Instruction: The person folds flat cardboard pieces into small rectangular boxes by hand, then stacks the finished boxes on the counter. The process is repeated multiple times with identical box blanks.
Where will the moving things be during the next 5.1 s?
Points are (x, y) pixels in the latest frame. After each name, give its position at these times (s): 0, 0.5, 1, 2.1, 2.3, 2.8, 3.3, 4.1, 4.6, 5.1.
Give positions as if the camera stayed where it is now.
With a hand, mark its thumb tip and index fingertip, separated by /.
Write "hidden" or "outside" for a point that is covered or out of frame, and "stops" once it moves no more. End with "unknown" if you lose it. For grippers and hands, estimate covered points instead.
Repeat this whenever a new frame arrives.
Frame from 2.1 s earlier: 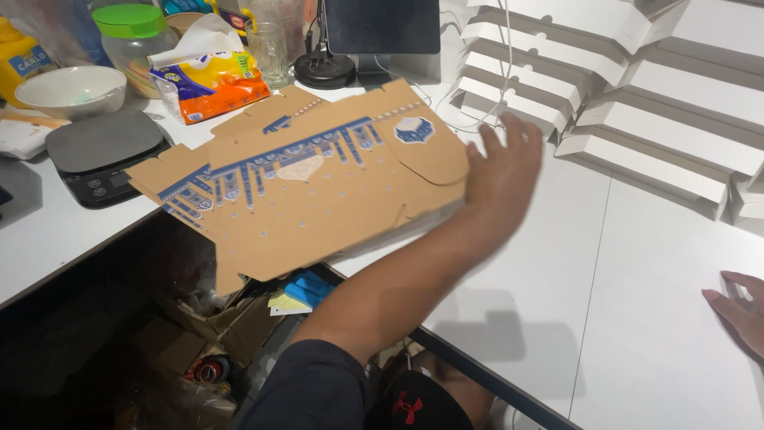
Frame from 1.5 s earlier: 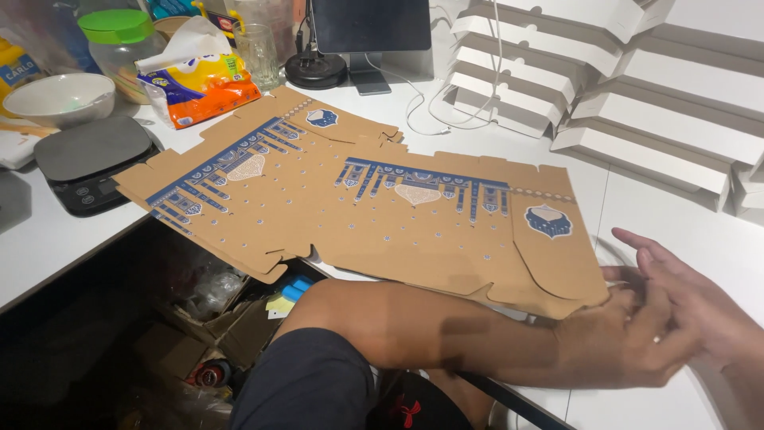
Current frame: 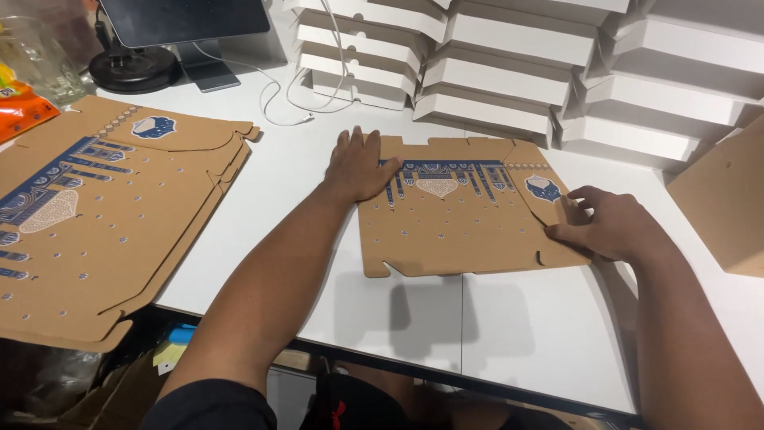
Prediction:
brown cardboard box with blue print: (466, 209) (458, 211) (462, 193) (484, 194) (485, 192) (495, 182) (536, 113) (539, 117) (540, 121) (545, 119)
left hand: (400, 157)/(375, 133) (395, 139)/(366, 145) (349, 89)/(362, 79) (392, 121)/(373, 96) (392, 127)/(356, 117) (402, 101)/(389, 94) (429, 169)/(352, 0) (369, 162)/(373, 37) (367, 158)/(372, 45) (364, 160)/(367, 52)
right hand: (549, 230)/(570, 200) (562, 209)/(555, 193) (579, 202)/(543, 190) (592, 187)/(564, 197) (587, 186)/(563, 195) (598, 176)/(571, 143) (564, 206)/(586, 179) (760, 209)/(666, 119) (708, 209)/outside (709, 209)/outside

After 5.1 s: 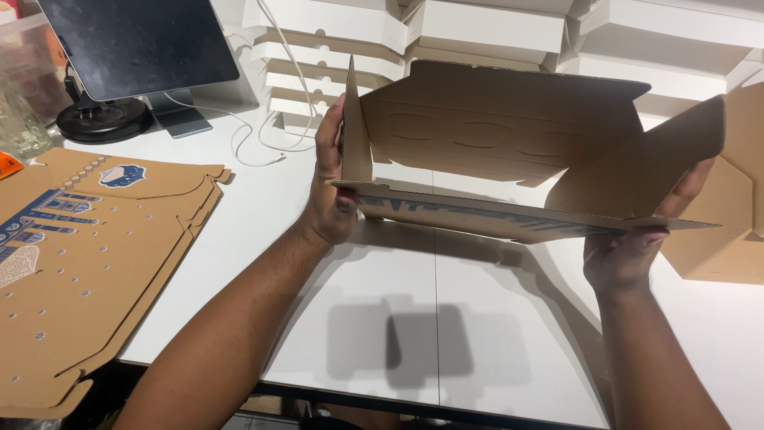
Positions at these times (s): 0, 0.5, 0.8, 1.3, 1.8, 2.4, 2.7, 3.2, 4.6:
brown cardboard box with blue print: (507, 155) (507, 160) (500, 161) (486, 167) (473, 181) (469, 189) (463, 186) (454, 188) (450, 181)
left hand: (341, 203)/(339, 103) (359, 176)/(331, 97) (374, 160)/(340, 96) (366, 172)/(364, 111) (398, 168)/(410, 152) (383, 165)/(387, 139) (380, 168)/(379, 167) (389, 215)/(405, 173) (413, 202)/(387, 161)
right hand: (663, 229)/(708, 138) (661, 206)/(716, 121) (625, 186)/(730, 127) (591, 203)/(621, 165) (552, 189)/(560, 181) (550, 198)/(560, 173) (555, 215)/(543, 208) (489, 253)/(506, 188) (481, 224)/(507, 183)

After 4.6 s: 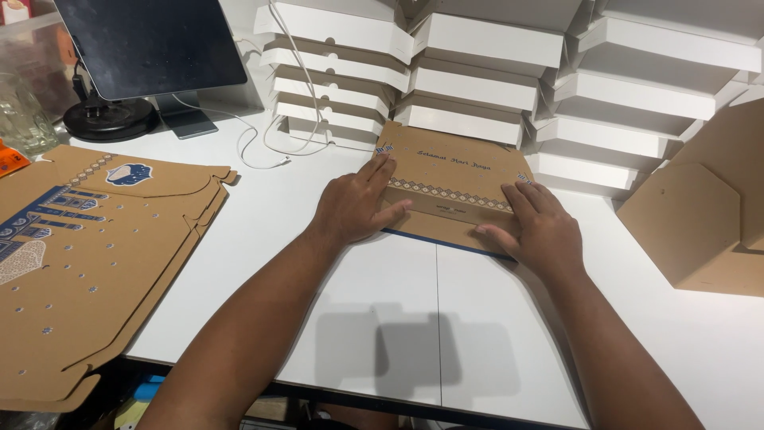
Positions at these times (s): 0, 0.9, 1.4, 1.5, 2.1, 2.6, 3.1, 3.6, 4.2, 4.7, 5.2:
brown cardboard box with blue print: (451, 185) (477, 185) (471, 207) (474, 210) (471, 214) (460, 207) (462, 200) (455, 201) (461, 229) (457, 235) (465, 233)
left hand: (416, 204)/(391, 164) (424, 203)/(388, 144) (335, 154)/(392, 175) (364, 156)/(409, 190) (470, 240)/(466, 195) (444, 194)/(440, 165) (466, 177)/(446, 144) (454, 183)/(446, 153) (405, 209)/(447, 188) (407, 213)/(446, 203) (389, 204)/(427, 205)
right hand: (480, 227)/(505, 189) (546, 215)/(556, 184) (567, 192)/(599, 157) (577, 211)/(587, 152) (493, 293)/(510, 174) (501, 258)/(503, 167) (474, 267)/(500, 185) (467, 306)/(433, 216) (456, 273)/(441, 207) (461, 279)/(448, 212) (505, 226)/(501, 179)

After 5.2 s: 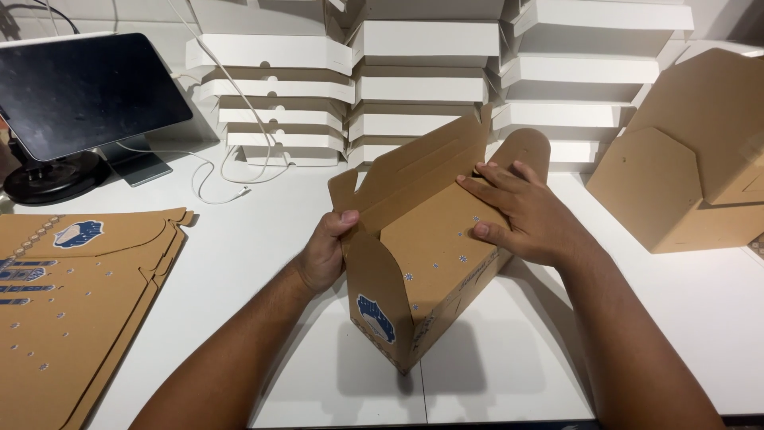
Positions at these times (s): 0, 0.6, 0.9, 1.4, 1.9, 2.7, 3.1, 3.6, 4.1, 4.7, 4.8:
brown cardboard box with blue print: (430, 239) (428, 242) (428, 248) (435, 253) (444, 253) (432, 236) (432, 230) (431, 233) (467, 235) (474, 237) (474, 236)
left hand: (351, 221)/(390, 215) (347, 233)/(385, 223) (359, 226)/(409, 206) (353, 223)/(431, 195) (357, 225)/(438, 225) (359, 220)/(349, 168) (370, 217)/(373, 199) (365, 214)/(359, 200) (386, 223)/(383, 193) (389, 227)/(375, 192) (389, 227)/(376, 192)
right hand: (464, 228)/(456, 178) (455, 238)/(442, 197) (459, 230)/(439, 203) (419, 335)/(391, 247) (447, 318)/(450, 211) (415, 262)/(446, 188) (417, 256)/(455, 195) (450, 239)/(494, 183) (389, 287)/(390, 175) (356, 283)/(369, 192) (356, 279)/(378, 189)

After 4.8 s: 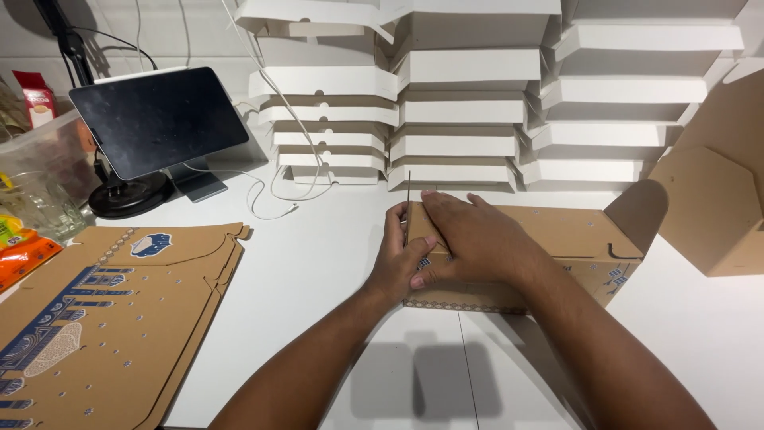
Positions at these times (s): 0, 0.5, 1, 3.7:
brown cardboard box with blue print: (519, 251) (523, 253) (488, 243) hidden
left hand: (436, 241)/(420, 208) (446, 268)/(417, 202) (435, 254)/(402, 198) unknown
right hand: (404, 289)/(423, 205) (416, 284)/(415, 216) (566, 224)/(603, 158) unknown

